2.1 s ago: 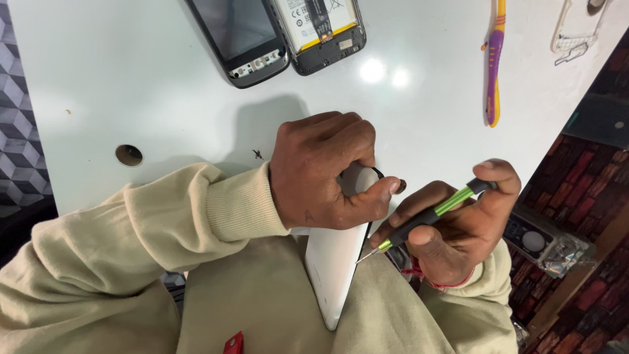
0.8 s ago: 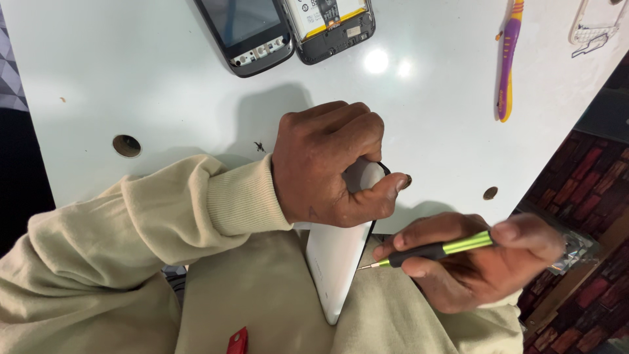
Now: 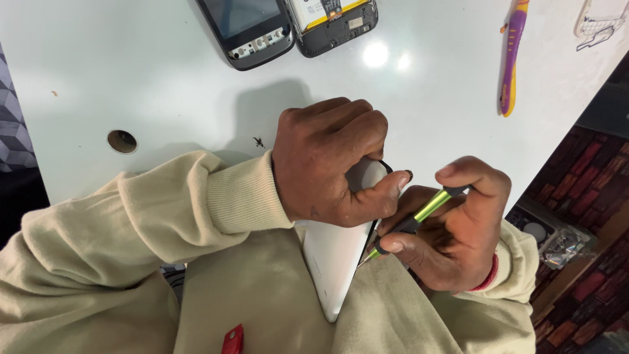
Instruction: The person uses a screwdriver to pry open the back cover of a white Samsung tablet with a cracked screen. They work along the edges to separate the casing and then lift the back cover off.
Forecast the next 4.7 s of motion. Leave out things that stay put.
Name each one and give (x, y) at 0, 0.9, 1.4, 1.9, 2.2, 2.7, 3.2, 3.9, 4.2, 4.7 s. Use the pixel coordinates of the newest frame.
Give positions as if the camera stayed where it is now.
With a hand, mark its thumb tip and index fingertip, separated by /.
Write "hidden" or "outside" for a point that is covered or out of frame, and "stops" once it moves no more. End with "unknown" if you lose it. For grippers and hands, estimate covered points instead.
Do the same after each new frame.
green and black screwdriver: (413, 221) (428, 263) (422, 261) (395, 247) (396, 250) (365, 264) (438, 287) (428, 295) (388, 307) (390, 318)
left hand: (396, 173)/(361, 154) (394, 171)/(351, 156) (391, 170)/(350, 156) (392, 171)/(351, 155) (391, 168)/(349, 154) (393, 165)/(348, 152) (389, 169)/(351, 156) (387, 169)/(354, 162) (384, 171)/(349, 162) (389, 168)/(349, 157)
right hand: (398, 238)/(452, 179) (472, 246)/(392, 262) (467, 238)/(398, 259) (375, 270)/(419, 211) (382, 267)/(428, 219) (355, 283)/(374, 246) (422, 295)/(413, 261) (435, 323)/(420, 280) (397, 328)/(404, 304) (396, 330)/(404, 301)

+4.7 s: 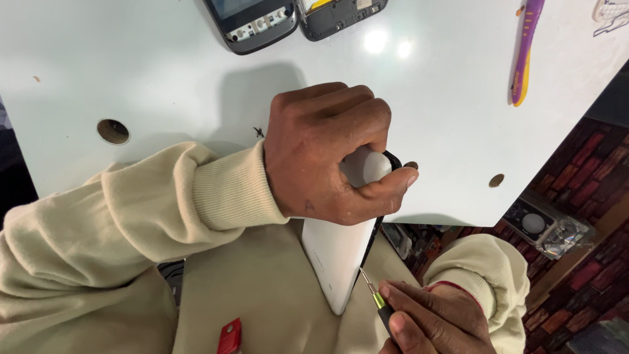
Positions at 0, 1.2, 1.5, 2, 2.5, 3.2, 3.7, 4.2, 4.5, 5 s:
white Samsung tablet with cracked screen: (340, 228) (335, 233) (339, 231) (342, 233) (349, 234) (337, 236) (335, 234) (338, 225) (339, 223) (379, 183)
green and black screwdriver: (391, 321) (419, 318) (394, 323) (384, 336) outside (438, 252) (449, 286) (443, 325) (561, 279) outside
left hand: (399, 165)/(356, 153) (400, 172)/(381, 157) (398, 174)/(378, 153) (398, 172)/(372, 154) (386, 231)/(365, 161) (395, 227)/(369, 165) (396, 209)/(368, 156) (396, 196)/(359, 154) (392, 187)/(352, 158) (398, 125)/(350, 100)
right hand: (396, 332)/(407, 304) (399, 306)/(402, 264) (390, 339)/(401, 302) (383, 340)/(396, 319) (434, 328)/(468, 311) (414, 211)/(448, 187) (448, 253)/(467, 248) (395, 294)/(427, 298) (458, 239)/(489, 241) (486, 105)/(579, 66)

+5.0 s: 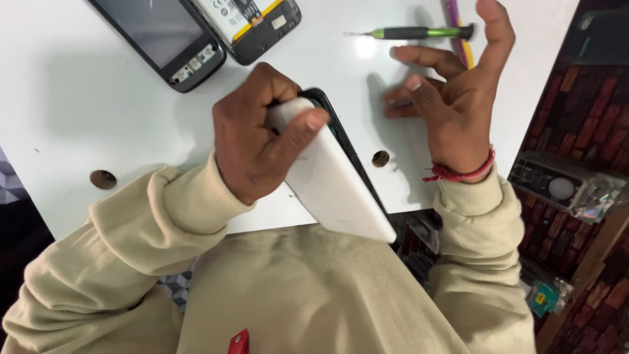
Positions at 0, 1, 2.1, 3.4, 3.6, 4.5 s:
white Samsung tablet with cracked screen: (329, 172) (343, 92) (363, 99) (392, 120) (391, 118) (371, 62)
left hand: (324, 122)/(291, 112) (300, 99)/(267, 73) (316, 137)/(277, 93) (311, 115)/(320, 102) (308, 106)/(317, 94) (274, 79)/(294, 49)
right hand: (420, 82)/(479, 29) (350, 101)/(424, 65) (374, 122)/(442, 92) (417, 155)/(460, 124) (424, 169)/(459, 126) (404, 55)/outside

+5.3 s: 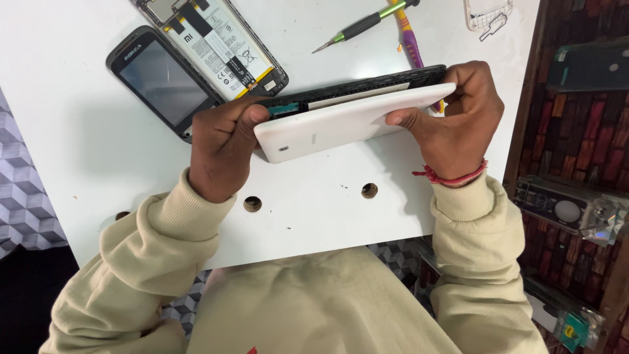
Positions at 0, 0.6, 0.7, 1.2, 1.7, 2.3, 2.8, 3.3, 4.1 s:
white Samsung tablet with cracked screen: (352, 113) (326, 105) (329, 106) (344, 110) (339, 142) (351, 126) (350, 103) (326, 118) (293, 140)
left hand: (261, 112)/(277, 115) (237, 95)/(254, 75) (246, 95)/(269, 73) (278, 121)/(297, 96) (290, 125)/(306, 117) (284, 128)/(306, 102) (274, 120)/(292, 80) (236, 91)/(263, 76) (241, 129)/(221, 45)
right hand: (387, 117)/(438, 93) (318, 174)/(346, 143) (297, 176)/(298, 159) (289, 213)/(316, 182) (287, 219)/(319, 208) (325, 189)/(338, 178) (358, 179)/(366, 165) (412, 128)/(401, 97) (340, 239)/(355, 197)

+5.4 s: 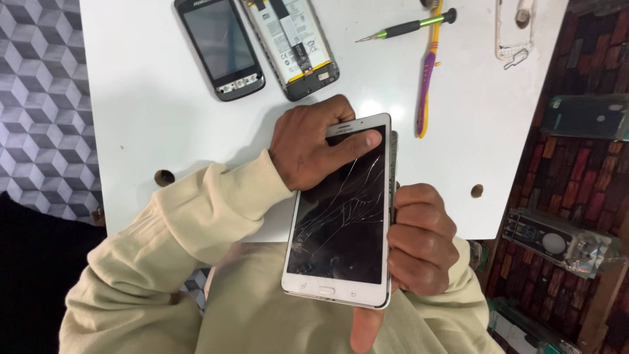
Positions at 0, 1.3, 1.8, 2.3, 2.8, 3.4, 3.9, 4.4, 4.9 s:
white Samsung tablet with cracked screen: (342, 211) (415, 169) (411, 119) (414, 118) (396, 131) (377, 153) (341, 134) (280, 92) (308, 151)
green and black screwdriver: (405, 29) (405, 29) (405, 29) (405, 29) (405, 29) (405, 29) (405, 29) (405, 29) (481, 22)
left hand: (375, 143)/(341, 137) (354, 213)/(363, 121) (357, 180)/(348, 102) (357, 182)/(348, 109) (351, 159)/(362, 111) (352, 171)/(362, 113) (333, 171)/(336, 156) (275, 136)/(282, 116) (302, 163)/(313, 122)
right hand: (368, 317)/(393, 254) (558, 137)/(486, 108) (395, 181)/(483, 81) (429, 171)/(492, 63) (357, 190)/(449, 98) (343, 217)/(418, 117) (410, 79)/(410, 63) (385, 53)/(395, 22) (458, 35)/(487, 21)

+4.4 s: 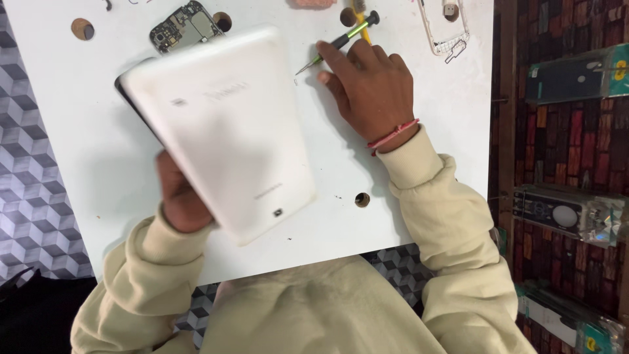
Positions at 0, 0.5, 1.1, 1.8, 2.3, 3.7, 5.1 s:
white Samsung tablet with cracked screen: (231, 133) (261, 184) (319, 202) (328, 211) (330, 213) (330, 211) (330, 217)
green and black screwdriver: (337, 44) (401, 31) (521, 186) (476, 275) (487, 268) (381, 294) (414, 328)
left hand: (236, 174)/(238, 154) (260, 196)/(259, 158) (301, 213)/(313, 194) (297, 214)/(322, 205) (299, 218)/(324, 207) (310, 210)/(323, 200) (312, 218)/(320, 212)
right hand: (324, 75)/(324, 47) (389, 44)/(411, 27) (470, 210)/(614, 162) (514, 304)/(442, 251) (563, 282)/(448, 259) (380, 291)/(390, 305) (447, 326)/(444, 322)

